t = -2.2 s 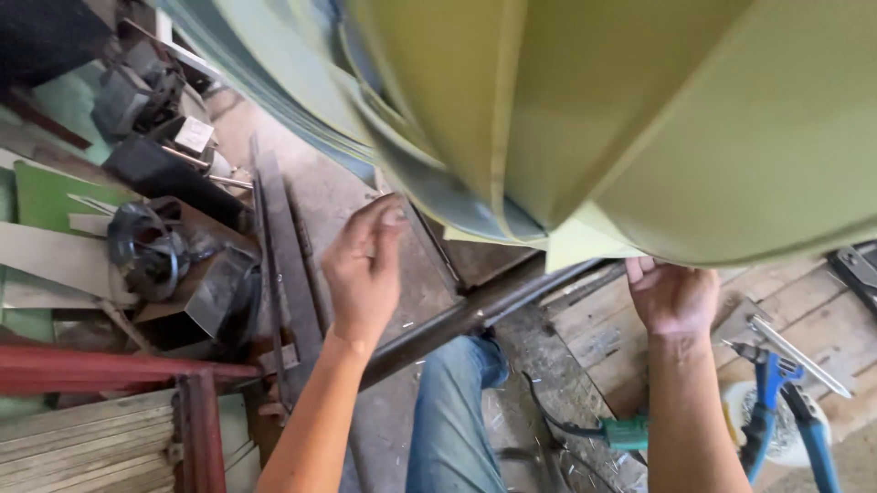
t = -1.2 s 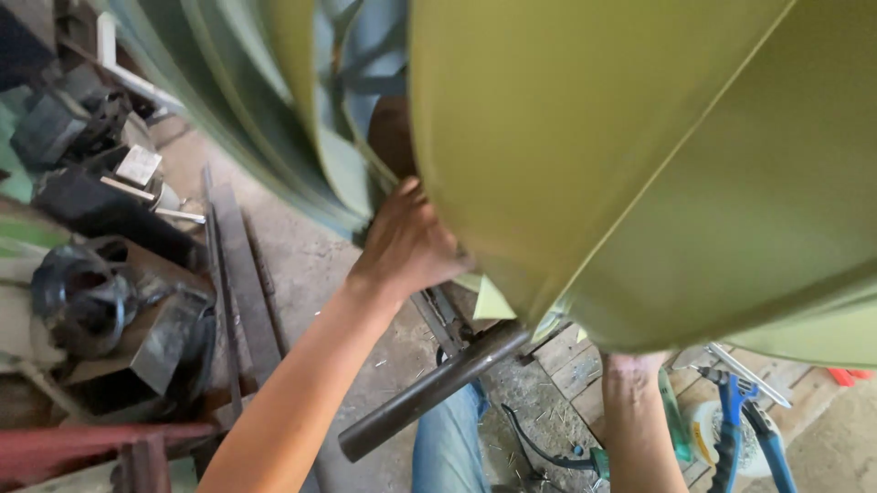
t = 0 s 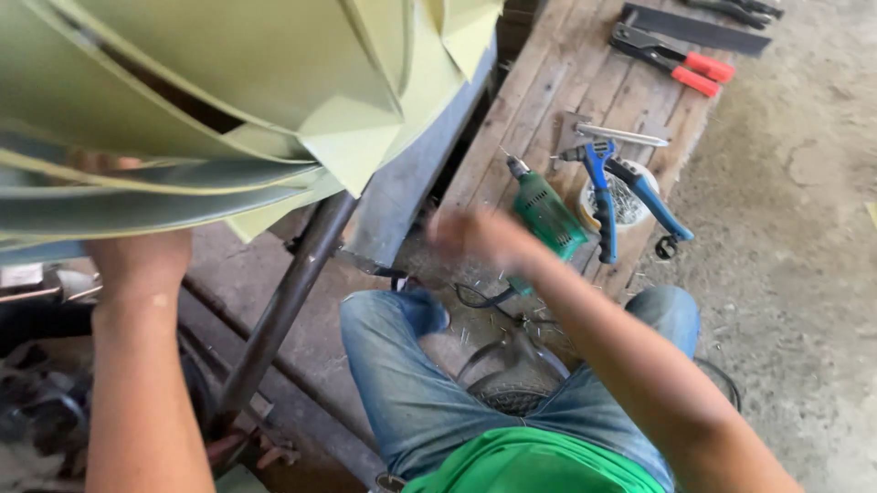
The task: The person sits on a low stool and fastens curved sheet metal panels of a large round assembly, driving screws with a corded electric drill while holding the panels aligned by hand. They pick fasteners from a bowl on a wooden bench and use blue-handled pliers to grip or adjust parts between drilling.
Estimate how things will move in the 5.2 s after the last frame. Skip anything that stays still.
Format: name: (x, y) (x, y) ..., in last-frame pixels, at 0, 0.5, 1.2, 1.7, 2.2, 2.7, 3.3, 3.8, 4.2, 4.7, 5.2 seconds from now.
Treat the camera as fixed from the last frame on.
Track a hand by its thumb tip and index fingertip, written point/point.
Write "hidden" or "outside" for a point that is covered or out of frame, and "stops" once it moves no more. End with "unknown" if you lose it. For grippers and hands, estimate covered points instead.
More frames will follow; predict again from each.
pale green round sheet-metal turbine ventilator: (226, 96) (216, 107) (198, 128) (248, 116) (300, 71) (424, 1) (283, 120) (276, 134) (279, 145) (191, 56) (198, 110)
low dark stool: (510, 377) (517, 395) (559, 353) stops
right hand: (443, 238)/(435, 238) (517, 392)/(545, 388) (445, 215)/(435, 202) (427, 135)/(408, 142) (457, 123)/(453, 93) (462, 131)/(475, 87) (458, 128)/(459, 74) (461, 125)/(482, 84) (445, 126)/(477, 86) (445, 155)/(451, 109) (444, 154)/(453, 114)

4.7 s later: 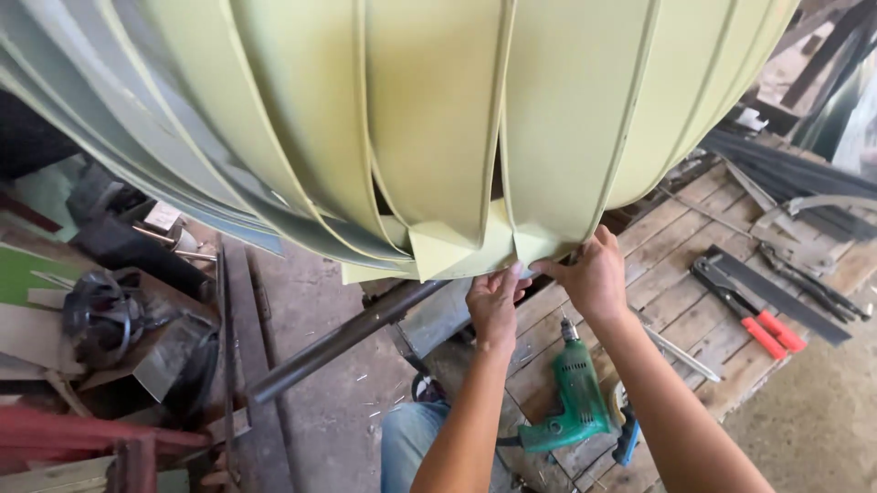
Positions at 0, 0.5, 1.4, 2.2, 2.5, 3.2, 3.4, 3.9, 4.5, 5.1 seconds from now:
pale green round sheet-metal turbine ventilator: (404, 123) (387, 154) (411, 159) (398, 147) (386, 116) (429, 147) (438, 157) (453, 161) (462, 168) (469, 176)
left hand: (516, 267)/(514, 265) (505, 275)/(515, 284) (498, 284)/(411, 217) (472, 271)/(398, 209) (469, 279)/(397, 224) (546, 238)/(546, 227) (534, 240)/(535, 234) (530, 228)/(523, 218) (523, 229)/(538, 224) (539, 224)/(533, 212)
right hand: (532, 266)/(556, 237) (533, 266)/(555, 241) (681, 236)/(697, 233) (712, 211)/(719, 208) (666, 240)/(679, 241) (581, 206)/(591, 188) (559, 225)/(585, 205) (555, 214)/(583, 198) stops

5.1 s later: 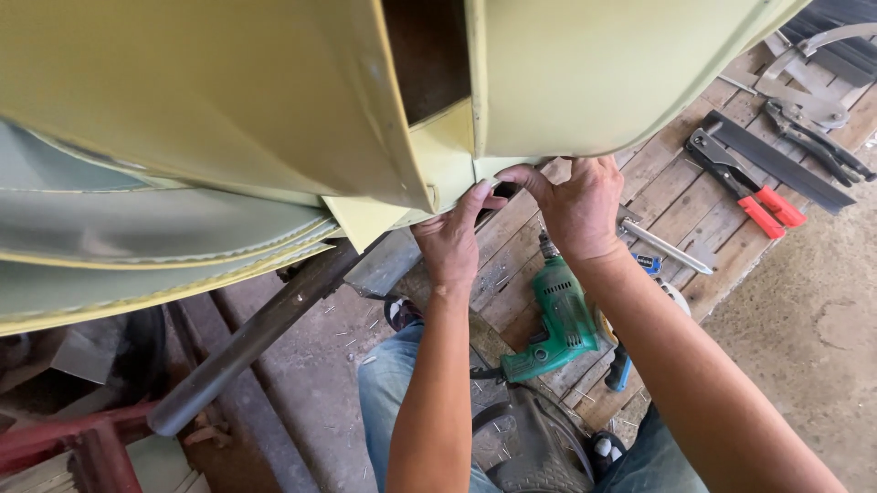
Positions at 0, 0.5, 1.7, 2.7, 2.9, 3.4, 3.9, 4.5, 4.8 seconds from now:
pale green round sheet-metal turbine ventilator: (363, 130) (361, 134) (309, 147) (305, 123) (312, 120) (321, 131) (323, 142) (310, 141) (309, 136)
green corded electric drill: (563, 310) (563, 310) (553, 318) (633, 402) (617, 381) (600, 379) (560, 391) (594, 398) (600, 405)
left hand: (480, 183)/(470, 166) (481, 183)/(465, 164) (474, 187)/(462, 184) (477, 185)/(465, 178) (485, 188)/(476, 181) (479, 191)/(473, 182) stops
right hand: (503, 173)/(545, 141) (502, 168)/(542, 133) (527, 346)/(573, 354) (630, 434)/(661, 364) (602, 420)/(643, 354) (573, 414)/(631, 348) (521, 415)/(588, 372) (540, 412)/(604, 352) (537, 408)/(602, 351)

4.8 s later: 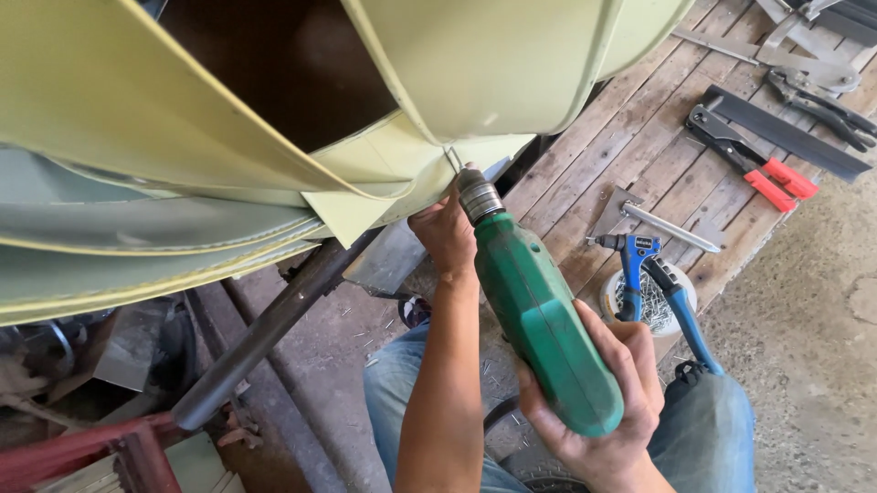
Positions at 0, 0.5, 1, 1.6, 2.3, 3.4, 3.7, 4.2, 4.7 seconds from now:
pale green round sheet-metal turbine ventilator: (302, 130) (292, 126) (309, 148) (345, 124) (288, 105) (284, 106) (277, 114) (244, 149) (234, 150)
green corded electric drill: (540, 318) (519, 297) (585, 324) (554, 263) (543, 288) stops
blue-handled rivet pliers: (645, 274) (645, 274) (645, 274) (645, 274) (608, 251) (499, 193) (490, 188) (477, 207) (477, 207)
left hand: (460, 176)/(458, 166) (462, 170)/(458, 160) (472, 164)/(462, 157) (474, 158)/(459, 149) (471, 153)/(460, 150) (472, 156)/(466, 148) (470, 160)/(466, 153) (447, 194)/(448, 169) (447, 189)/(447, 185)
right hand: (525, 364)/(581, 302) (509, 338)/(562, 276) (591, 346)/(600, 320) (556, 296)/(562, 303) (579, 263)/(626, 248) (493, 206)/(538, 199) (496, 204)/(538, 205) (472, 226)/(510, 209) (470, 225)/(512, 210)

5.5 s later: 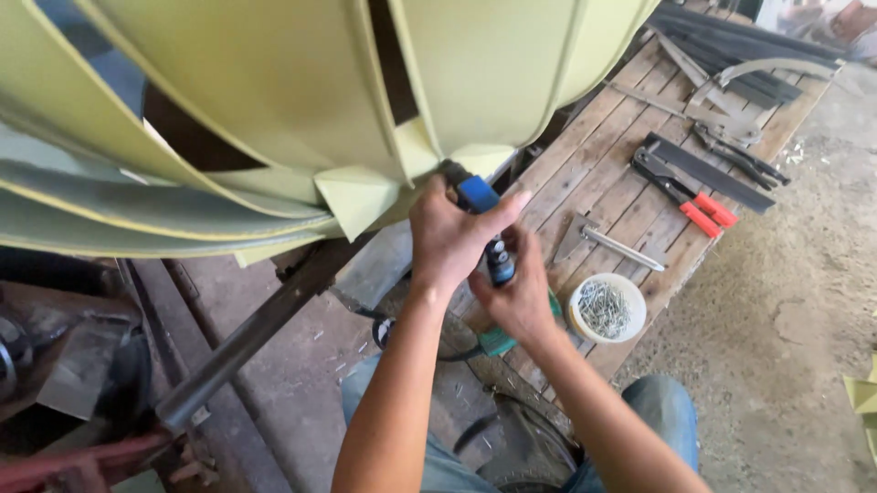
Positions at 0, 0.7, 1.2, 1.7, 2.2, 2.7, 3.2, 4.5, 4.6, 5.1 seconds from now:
blue-handled rivet pliers: (482, 212) (478, 235) (480, 221) (482, 187) (489, 186) (486, 191) (479, 194) (466, 356) (469, 357) (480, 355)
left hand: (522, 198)/(481, 204) (528, 233)/(491, 236) (545, 216)/(520, 200) (529, 194)/(502, 187) (533, 187)/(495, 187) (533, 187)/(507, 187) (522, 189)/(498, 193) (452, 408)/(423, 416) (453, 409)/(425, 416) (463, 401)/(437, 411)
right hand: (472, 276)/(500, 224) (474, 306)/(494, 248) (463, 267)/(470, 235) (466, 254)/(470, 228) (466, 248)/(469, 237) (466, 249)/(468, 239) (462, 255)/(463, 242) (584, 268)/(582, 262) (595, 261)/(596, 256) (575, 301)/(566, 294)

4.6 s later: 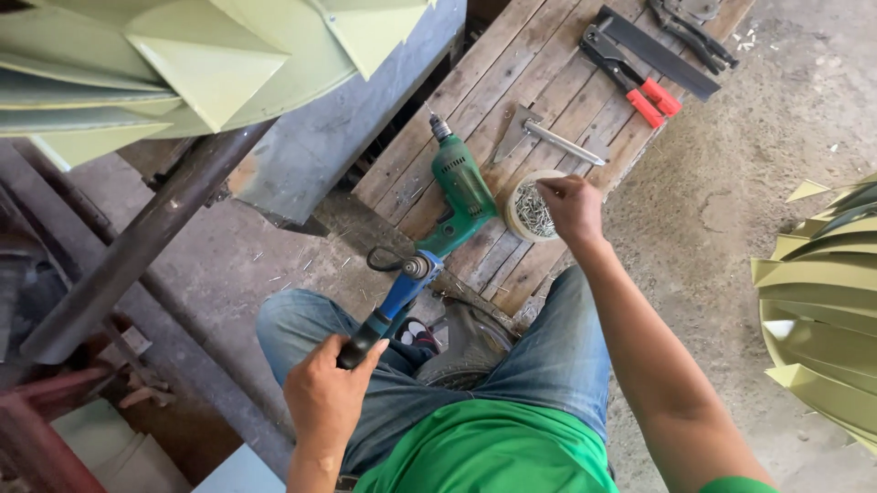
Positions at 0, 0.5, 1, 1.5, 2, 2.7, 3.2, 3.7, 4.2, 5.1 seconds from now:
pale green round sheet-metal turbine ventilator: (199, 62) (199, 62) (199, 62) (199, 62) (199, 62) (199, 62) (199, 62) (199, 62) (199, 62) (173, 57)
blue-handled rivet pliers: (401, 292) (410, 291) (391, 292) (380, 301) (374, 302) (374, 307) (337, 321) (332, 307) (538, 196) (463, 278)
small silver rivet: hidden (496, 238) (462, 251) (417, 268) (405, 282) hidden hidden (355, 252) (507, 147) hidden
left hand: (382, 344)/(353, 352) (393, 335)/(366, 346) (388, 347)/(361, 358) (359, 350)/(334, 355) (348, 358)/(322, 352) (357, 364)/(327, 365) (321, 387)/(289, 398) (322, 386)/(286, 409) (539, 244)/(518, 276) (335, 151)/(346, 142)
right hand: (537, 190)/(538, 185) (506, 228)/(498, 222) (376, 348)/(375, 343) (430, 275)/(417, 261) (410, 279)/(406, 273) (394, 282)/(424, 287) (344, 288)/(379, 276) (341, 363)/(338, 326) (553, 238)/(572, 215) (346, 144)/(368, 105)

